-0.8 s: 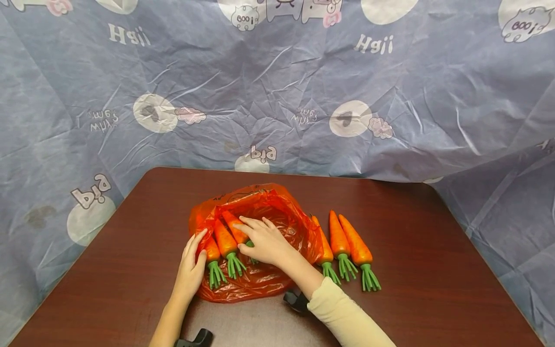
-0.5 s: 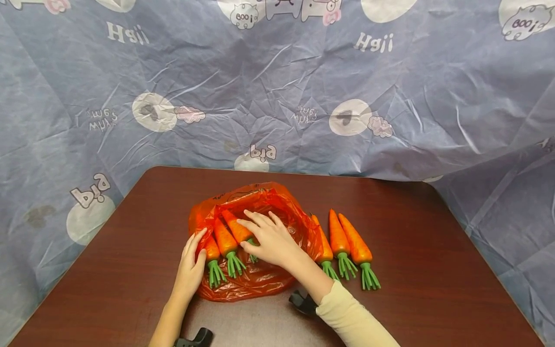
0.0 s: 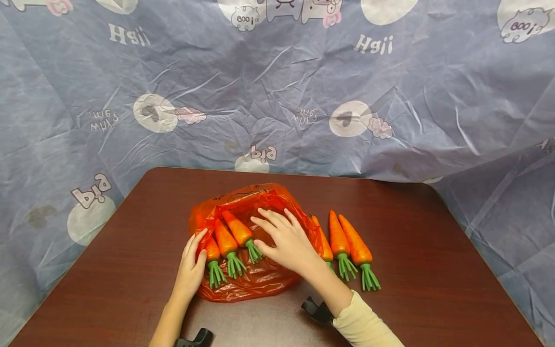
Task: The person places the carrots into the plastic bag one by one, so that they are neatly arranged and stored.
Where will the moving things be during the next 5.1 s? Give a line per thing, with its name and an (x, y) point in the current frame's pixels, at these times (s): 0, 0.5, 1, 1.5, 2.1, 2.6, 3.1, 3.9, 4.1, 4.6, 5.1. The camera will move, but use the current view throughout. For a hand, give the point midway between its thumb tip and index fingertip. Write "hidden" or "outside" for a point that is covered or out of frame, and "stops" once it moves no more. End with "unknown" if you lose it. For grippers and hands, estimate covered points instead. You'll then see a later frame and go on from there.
orange toy carrot with green top: (358, 248) (358, 248) (358, 248) (358, 248) (356, 245) (355, 245) (356, 246) (362, 239) (359, 236) (351, 232) (329, 241)
right hand: (259, 230) (282, 226) (313, 226) (344, 233) (357, 249) (360, 253) (361, 255) (367, 249) (365, 247) (357, 246) (337, 255)

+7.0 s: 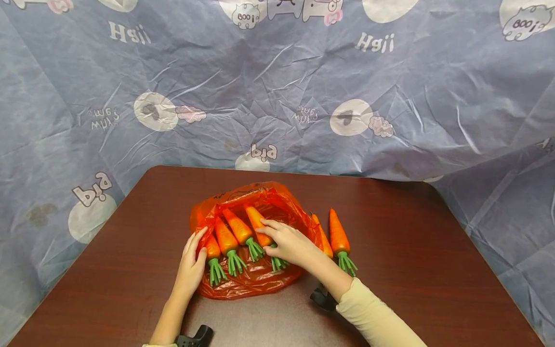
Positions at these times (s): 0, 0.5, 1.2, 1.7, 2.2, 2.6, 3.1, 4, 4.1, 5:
orange toy carrot with green top: (261, 230) (254, 223) (256, 220) (254, 224) (253, 224) (257, 227) stops
right hand: (266, 239) (257, 229) (259, 224) (258, 230) (258, 234) (257, 230) (262, 229) (311, 237) (320, 236) (340, 245)

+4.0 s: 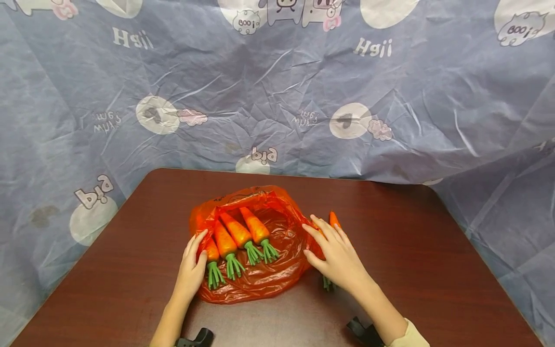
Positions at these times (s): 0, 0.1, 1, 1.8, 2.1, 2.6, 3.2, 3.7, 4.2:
orange toy carrot with green top: (335, 221) (335, 221) (337, 238) (335, 236) (337, 237) (340, 236) (332, 229) (305, 243) (286, 248)
right hand: (310, 239) (319, 239) (339, 247) (340, 249) (342, 250) (345, 250) (338, 249) (313, 263) (294, 265)

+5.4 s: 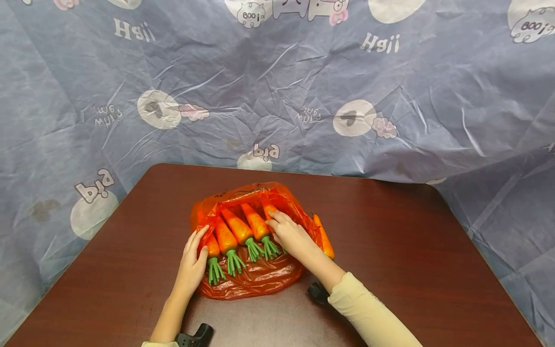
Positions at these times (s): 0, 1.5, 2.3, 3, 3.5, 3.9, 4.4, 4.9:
orange toy carrot with green top: (325, 243) (325, 243) (325, 243) (326, 246) (325, 246) (327, 249) (336, 243) (335, 231)
right hand: (275, 229) (278, 233) (316, 238) (326, 249) (324, 253) (328, 256) (337, 252) (337, 243)

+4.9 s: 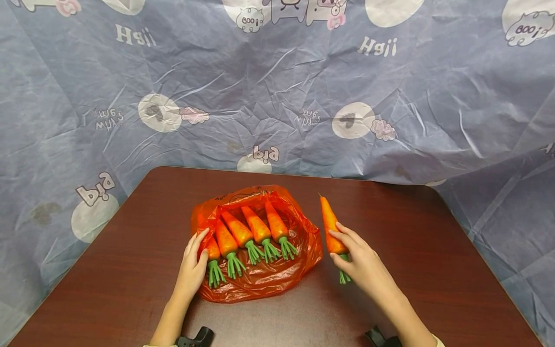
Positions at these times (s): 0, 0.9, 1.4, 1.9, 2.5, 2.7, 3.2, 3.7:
orange toy carrot with green top: (333, 232) (298, 241) (278, 239) (269, 227) (271, 221) (272, 221) (273, 220) (274, 226)
right hand: (337, 245) (304, 258) (282, 253) (272, 236) (275, 230) stops

